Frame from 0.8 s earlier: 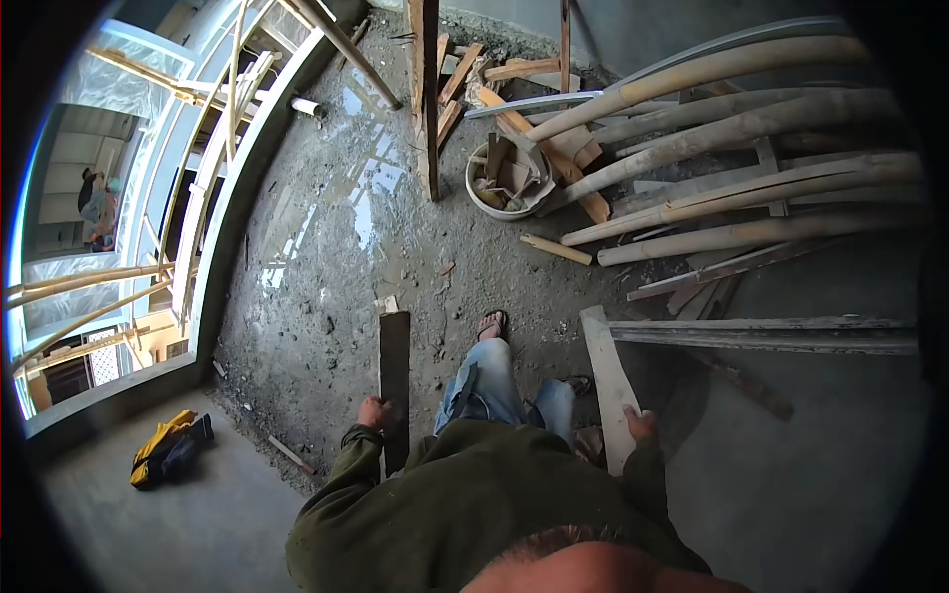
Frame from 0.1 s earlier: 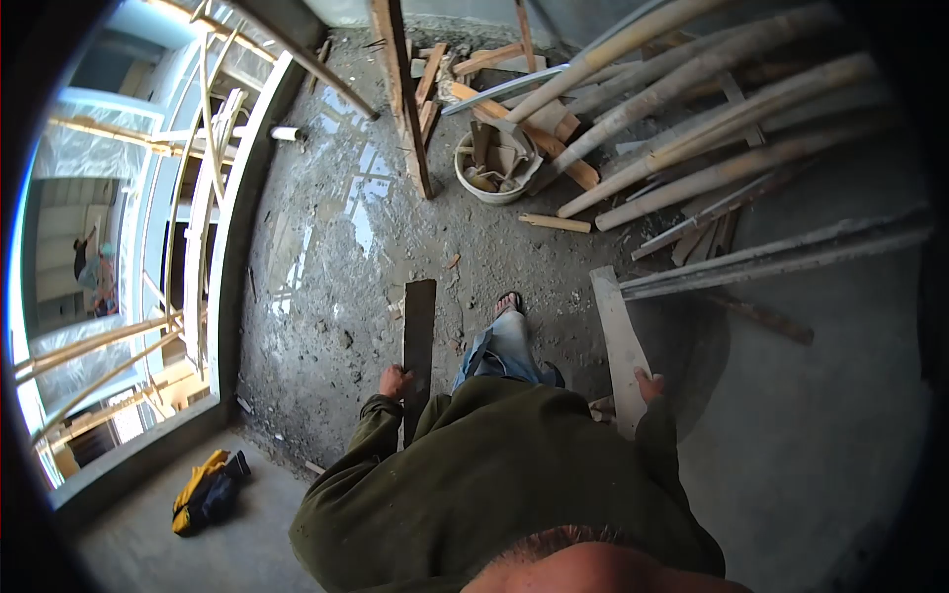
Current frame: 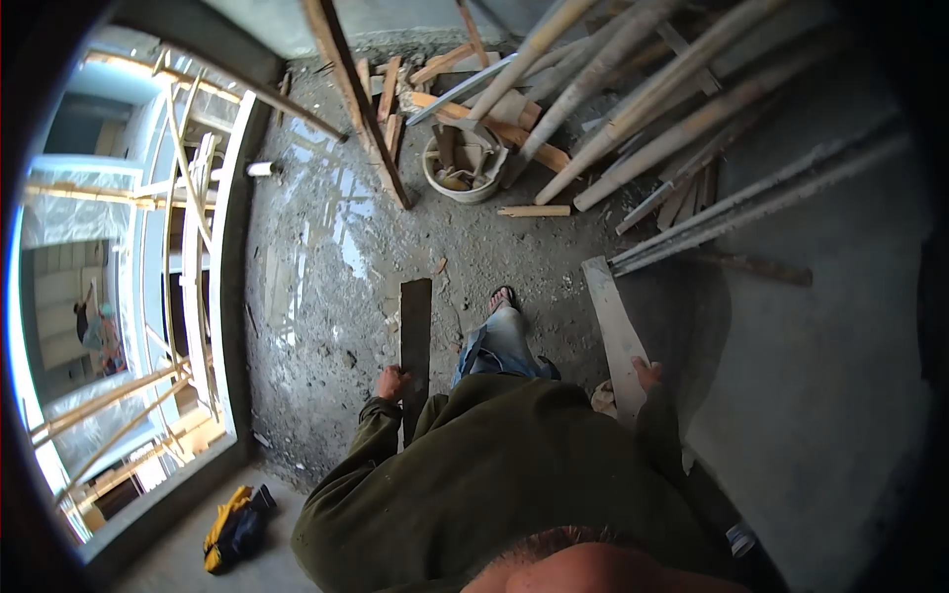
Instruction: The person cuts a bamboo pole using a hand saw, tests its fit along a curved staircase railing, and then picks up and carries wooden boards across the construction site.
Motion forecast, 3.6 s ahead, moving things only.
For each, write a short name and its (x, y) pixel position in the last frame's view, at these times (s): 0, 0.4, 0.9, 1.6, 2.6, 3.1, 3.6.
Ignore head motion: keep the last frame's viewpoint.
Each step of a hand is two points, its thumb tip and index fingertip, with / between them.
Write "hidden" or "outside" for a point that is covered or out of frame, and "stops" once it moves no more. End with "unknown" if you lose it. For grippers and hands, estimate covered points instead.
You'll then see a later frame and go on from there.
short dark wooden board: (415, 357) (477, 351) (611, 376) (659, 464) (680, 521) (709, 517) (766, 508)
long pale wooden board: (618, 342) (606, 464) (551, 530) (587, 564) (695, 588) (714, 576) (758, 563)
left hand: (411, 375)/(402, 374) (453, 387)/(440, 382) (580, 387)/(577, 367) (647, 469)/(651, 452) (660, 536)/(659, 526) (705, 520)/(703, 519) (761, 516)/(760, 509)
right hand: (633, 358)/(651, 361) (612, 469)/(613, 475) (545, 541)/(531, 544) (579, 574)/(561, 577) outside (708, 589)/(701, 592) (760, 566)/(754, 568)

